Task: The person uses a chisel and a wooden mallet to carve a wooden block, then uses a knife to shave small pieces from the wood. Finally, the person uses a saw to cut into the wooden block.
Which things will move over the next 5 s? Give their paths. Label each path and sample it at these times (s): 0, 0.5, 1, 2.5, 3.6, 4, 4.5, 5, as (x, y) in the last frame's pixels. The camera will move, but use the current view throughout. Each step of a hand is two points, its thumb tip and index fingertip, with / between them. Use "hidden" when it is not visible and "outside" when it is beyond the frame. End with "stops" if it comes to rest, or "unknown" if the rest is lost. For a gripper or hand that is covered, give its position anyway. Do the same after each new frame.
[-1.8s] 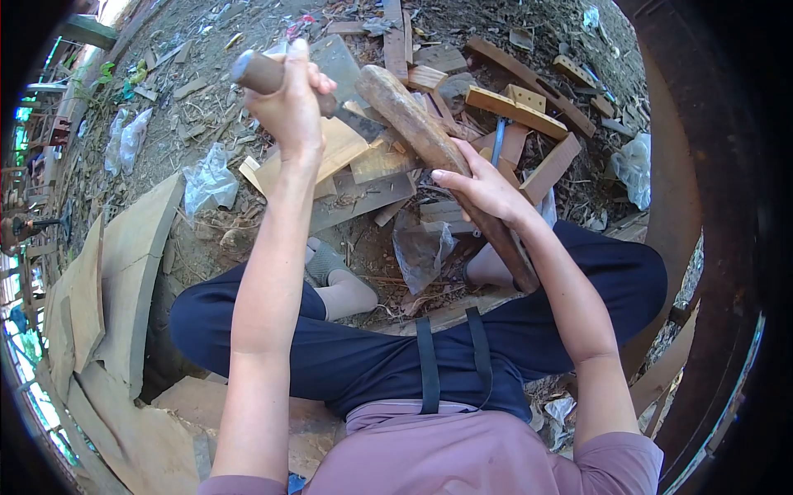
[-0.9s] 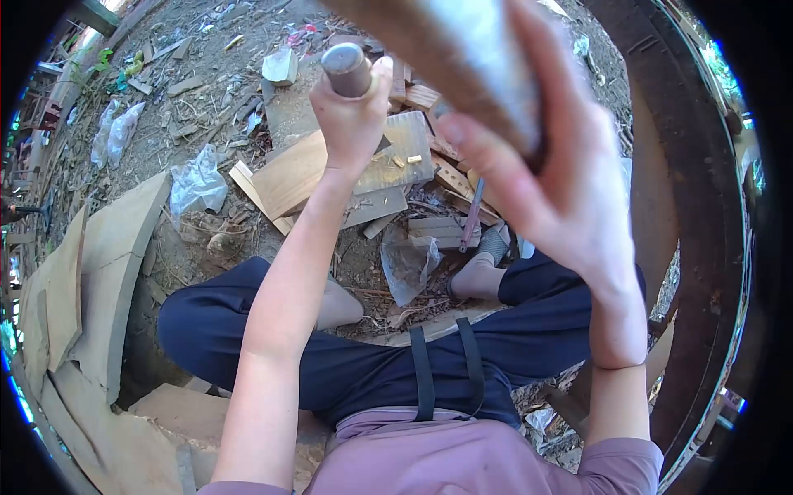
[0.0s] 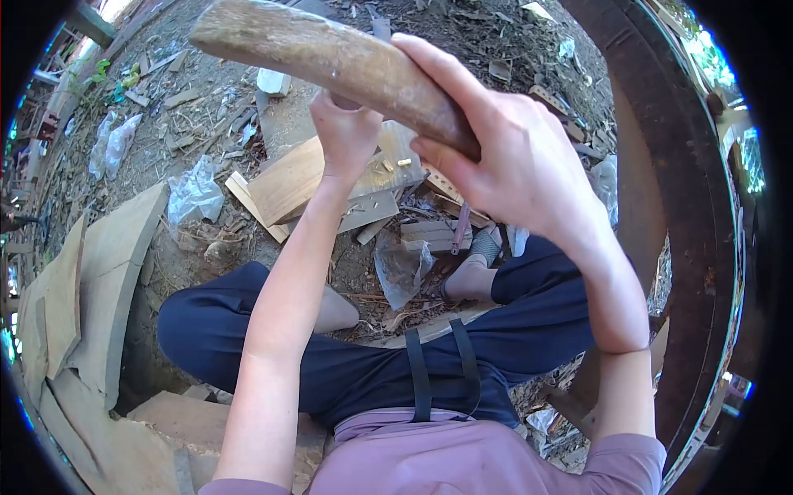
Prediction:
wood-handled chisel: (348, 104) (328, 100) (299, 123) (341, 110) hidden hidden hidden (344, 80)
wooden club mallet: (390, 84) (453, 148) (445, 177) (441, 184) (437, 111) (433, 80) (436, 73) (443, 101)
left hand: (382, 82)/(377, 75) (328, 45)/(318, 57) (264, 84)/(263, 94) (348, 57)/(340, 71) (384, 68)/(376, 67) (385, 68)/(373, 69) (379, 65)/(367, 66) (376, 69)/(366, 67)
right hand: (435, 150)/(416, 48) (442, 172)/(460, 118) (434, 191)/(450, 151) (431, 197)/(446, 159) (451, 158)/(443, 60) (440, 129)/(433, 37) (449, 122)/(439, 38) (440, 139)/(448, 55)

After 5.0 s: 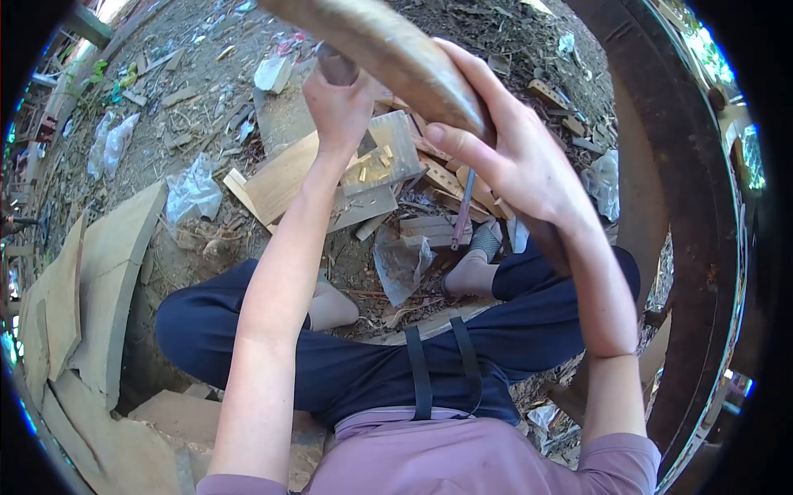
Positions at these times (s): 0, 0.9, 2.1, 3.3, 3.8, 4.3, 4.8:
wood-handled chisel: (339, 74) (321, 96) (341, 104) (344, 93) (347, 85) stops
wooden club mallet: (440, 93) (434, 191) (437, 184) (437, 184) (484, 127) (502, 45) (433, 43)
left hand: (372, 62)/(362, 60) (309, 46)/(303, 55) (341, 49)/(332, 64) (360, 49)/(354, 63) (367, 56)/(359, 70) (380, 64)/(369, 65) (383, 65)/(367, 60)
right hand: (437, 132)/(444, 47) (428, 211)/(440, 169) (430, 202)/(448, 167) (430, 202)/(447, 167) (470, 147)/(489, 97) (487, 94)/outside (437, 106)/outside

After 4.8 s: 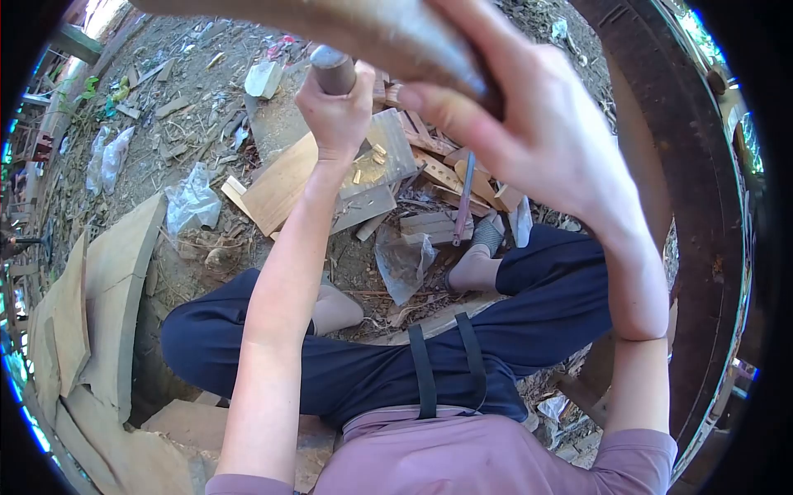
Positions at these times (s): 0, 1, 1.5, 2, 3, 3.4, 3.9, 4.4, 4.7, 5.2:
wood-handled chisel: (338, 87) (303, 103) (311, 112) (317, 97) (325, 83) (332, 86) (329, 89) stops
wooden club mallet: (409, 43) (434, 181) (431, 180) (432, 181) (375, 45) (379, 30) (387, 70) (396, 74) (450, 62) (447, 132)
left hand: (368, 65)/(351, 62) (280, 55)/(279, 66) (287, 55)/(280, 73) (319, 46)/(311, 62) (353, 56)/(337, 55) (359, 63)/(344, 60) (360, 65)/(346, 62) (359, 60)/(344, 54) (358, 65)/(343, 59) (345, 53)/(338, 62)
right hand: (418, 111)/outside (425, 197)/(439, 156) (425, 198)/(439, 157) (427, 196)/(438, 158) (410, 116)/(405, 9) (411, 116)/(416, 5) (435, 135)/(419, 42) (438, 135)/(426, 38) (426, 114)/outside (440, 148)/(457, 93)

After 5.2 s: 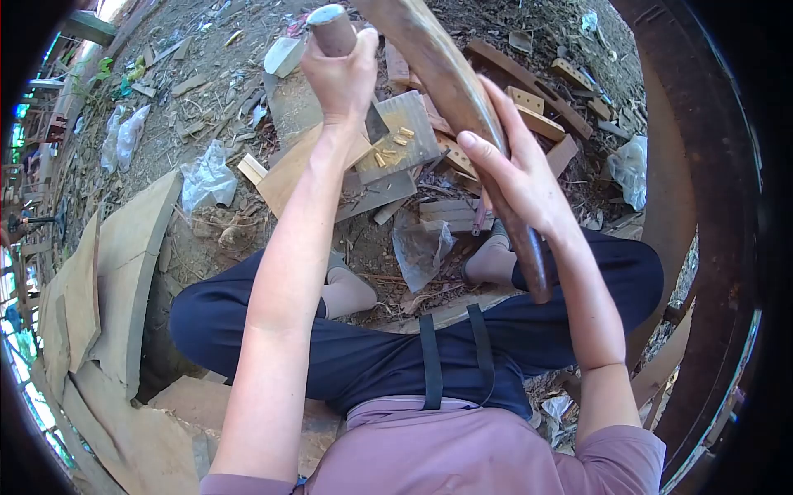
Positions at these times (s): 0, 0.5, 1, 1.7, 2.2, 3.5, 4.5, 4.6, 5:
wood-handled chisel: (346, 64) (357, 70) (354, 73) (360, 77) (294, 94) (486, 184) (481, 151) stops
wooden club mallet: (473, 121) (463, 165) (459, 174) (457, 176) (471, 202) (454, 207) stops
light wooden block: (297, 171) (297, 171) (297, 171) (297, 171) (297, 171) (314, 148) (344, 143) (339, 134) (330, 129)
narrow hand saw: (480, 213) (480, 213) (480, 213) (480, 213) (480, 213) (480, 213) (522, 143) (513, 107) (457, 132)
left hand: (366, 32)/(358, 42) (367, 23)/(357, 26) (366, 15)/(354, 21) (378, 26)/(364, 29) (269, 35)/(262, 46) (336, 165)/(326, 125) (352, 149)/(350, 130) (350, 145)/(345, 126) (363, 133)/(349, 122)
right hand: (465, 138)/(485, 80) (459, 181)/(475, 137) (453, 192)/(469, 149) (452, 196)/(465, 158) (458, 198)/(475, 182) (474, 171)/(481, 160) (502, 165)/(503, 168) (480, 144)/(485, 143) (430, 165)/(435, 152)

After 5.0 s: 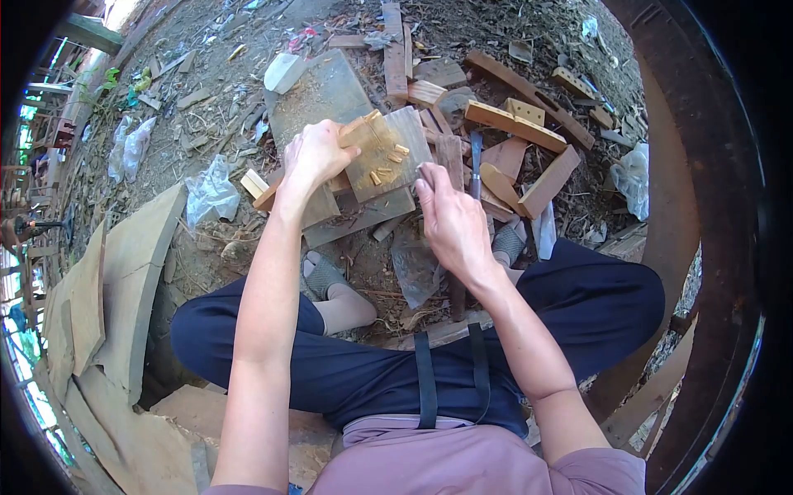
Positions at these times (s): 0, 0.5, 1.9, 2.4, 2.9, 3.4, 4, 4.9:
narrow hand saw: (415, 167) (382, 130) (374, 127) (360, 113) (380, 138) (378, 125) (369, 125) (375, 120)
left hand: (357, 152)/(345, 140) (357, 151)/(338, 143) (354, 147)/(333, 139) (358, 151)/(338, 141) (354, 146)/(333, 132) (349, 142)/(326, 132) (354, 145)/(334, 139) (352, 145)/(334, 133)
right hand: (421, 184)/(428, 171) (413, 187)/(421, 180) (398, 176)/(413, 176) (390, 156)/(398, 158) (415, 190)/(424, 195) (403, 170)/(415, 177) (385, 159)/(396, 166) (405, 172)/(411, 180)

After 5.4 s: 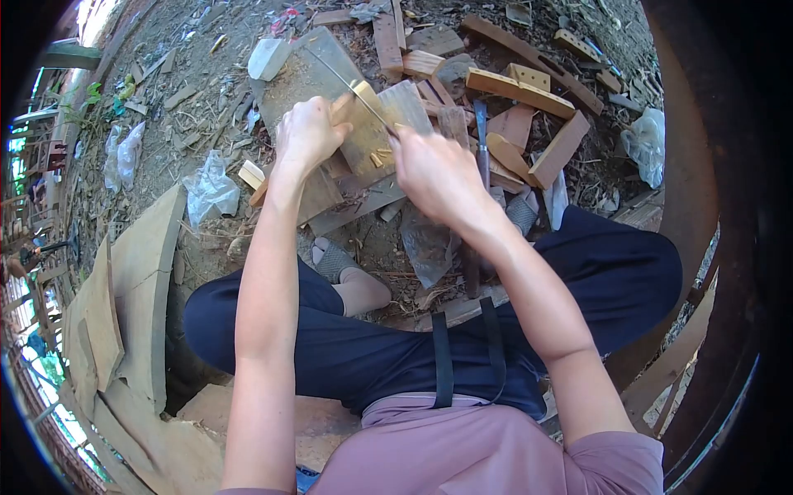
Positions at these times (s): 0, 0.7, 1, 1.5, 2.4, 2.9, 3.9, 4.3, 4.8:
light wooden block: (320, 136) (318, 136) (321, 142) (315, 147) (329, 158) stops
narrow hand saw: (365, 103) (442, 98) (455, 98) (463, 95) (414, 121) (400, 146) (403, 156) (385, 131) (395, 143)
left hand: (348, 129)/(325, 120) (346, 126)/(343, 99) (344, 139)/(346, 96) (411, 174)/(360, 147) (355, 120)/(331, 101) (354, 114)/(340, 100) stops
right hand: (398, 143)/(409, 150) (459, 142)/(452, 168) (471, 150)/(464, 169) (474, 151)/(464, 169) (443, 178)/(451, 183) (425, 184)/(438, 190) (420, 183)/(433, 193) (412, 169)/(424, 177) (421, 180)/(431, 186)

